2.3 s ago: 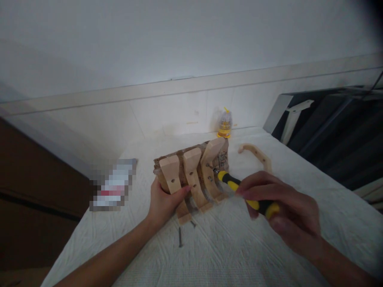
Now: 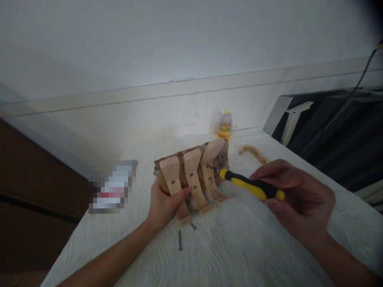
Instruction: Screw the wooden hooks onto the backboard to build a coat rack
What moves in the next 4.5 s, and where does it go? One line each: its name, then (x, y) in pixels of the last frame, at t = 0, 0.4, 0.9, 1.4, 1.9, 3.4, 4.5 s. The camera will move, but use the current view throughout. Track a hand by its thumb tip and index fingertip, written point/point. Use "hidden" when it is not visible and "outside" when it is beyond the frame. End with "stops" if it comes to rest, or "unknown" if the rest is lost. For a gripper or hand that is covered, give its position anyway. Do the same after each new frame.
yellow and black screwdriver: (249, 184) (248, 184) (243, 188) (241, 187) (243, 190) (238, 192) (234, 190)
right hand: (262, 199)/(264, 193) (262, 197)/(266, 185) (255, 209)/(264, 196) (261, 213)/(246, 193) (256, 208)/(251, 196) (263, 211)/(240, 193) (252, 212)/(237, 196)

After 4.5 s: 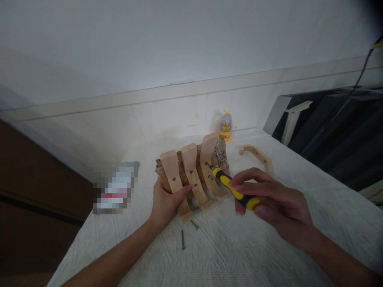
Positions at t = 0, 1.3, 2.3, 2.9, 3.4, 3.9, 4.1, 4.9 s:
yellow and black screwdriver: (234, 187) (241, 183) (242, 180) (240, 181) (237, 186) (239, 181) (231, 185) (242, 182)
right hand: (252, 208)/(237, 192) (255, 201)/(246, 190) (259, 189)/(245, 183) (252, 207)/(250, 183) (253, 210)/(236, 192) (255, 201)/(250, 178) (244, 212)/(232, 195) (250, 207)/(245, 188)

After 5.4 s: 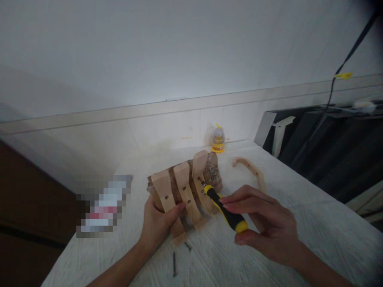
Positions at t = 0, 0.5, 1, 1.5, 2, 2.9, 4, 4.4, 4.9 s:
yellow and black screwdriver: (224, 207) (226, 212) (224, 206) (234, 194) (233, 193) (232, 198) (224, 197) (226, 216) (227, 199)
right hand: (233, 244)/(225, 211) (228, 235)/(227, 223) (235, 238)/(221, 218) (241, 207)/(246, 191) (236, 188)/(247, 205) (229, 201)/(224, 200) (225, 200)/(219, 194) (216, 192)/(219, 208) (217, 199)/(222, 202)

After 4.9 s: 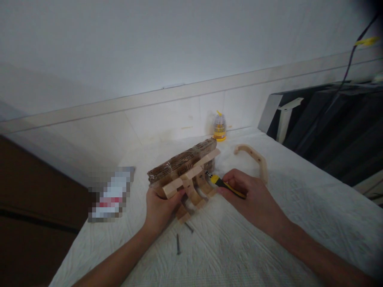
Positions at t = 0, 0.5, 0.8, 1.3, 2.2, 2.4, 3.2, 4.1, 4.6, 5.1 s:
left hand: (184, 189)/(180, 186) (186, 189)/(182, 184) (186, 189)/(183, 185) (186, 187)/(181, 182) (186, 188)/(179, 181) (186, 188)/(179, 179) (188, 189)/(181, 183) (182, 184)/(173, 177) (183, 184)/(174, 179) (184, 186)/(176, 180)
right hand: (217, 186)/(222, 189) (219, 182)/(227, 192) (218, 180)/(222, 189) (221, 184)/(223, 186) (217, 176)/(220, 184) (220, 179)/(219, 176) (220, 173)/(218, 184) (220, 182)/(217, 184) (220, 181)/(217, 183) (219, 188)/(223, 187)

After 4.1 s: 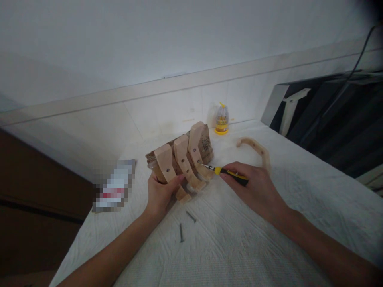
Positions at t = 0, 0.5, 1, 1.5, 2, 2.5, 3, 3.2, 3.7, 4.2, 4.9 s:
right hand: (223, 173)/(220, 175) (223, 173)/(220, 175) (221, 179)/(226, 178) (222, 175)/(225, 179) (223, 175)/(226, 182) (225, 178)/(228, 180) (223, 181)/(226, 176) (225, 179)/(228, 180) (223, 181)/(226, 182) (220, 180)/(224, 178) (223, 179)/(225, 174)

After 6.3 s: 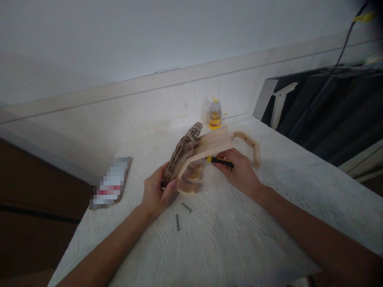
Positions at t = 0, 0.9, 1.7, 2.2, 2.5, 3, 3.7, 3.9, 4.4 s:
backboard with three wooden hooks: (188, 156) (172, 153) (174, 153) (173, 154) (172, 154) (171, 153) (175, 155) stops
yellow and black screwdriver: (218, 161) (213, 163) (211, 160) (210, 160) (214, 161) (213, 161) (212, 158) (216, 160) (215, 163)
left hand: (176, 180)/(175, 172) (154, 174)/(157, 187) stops

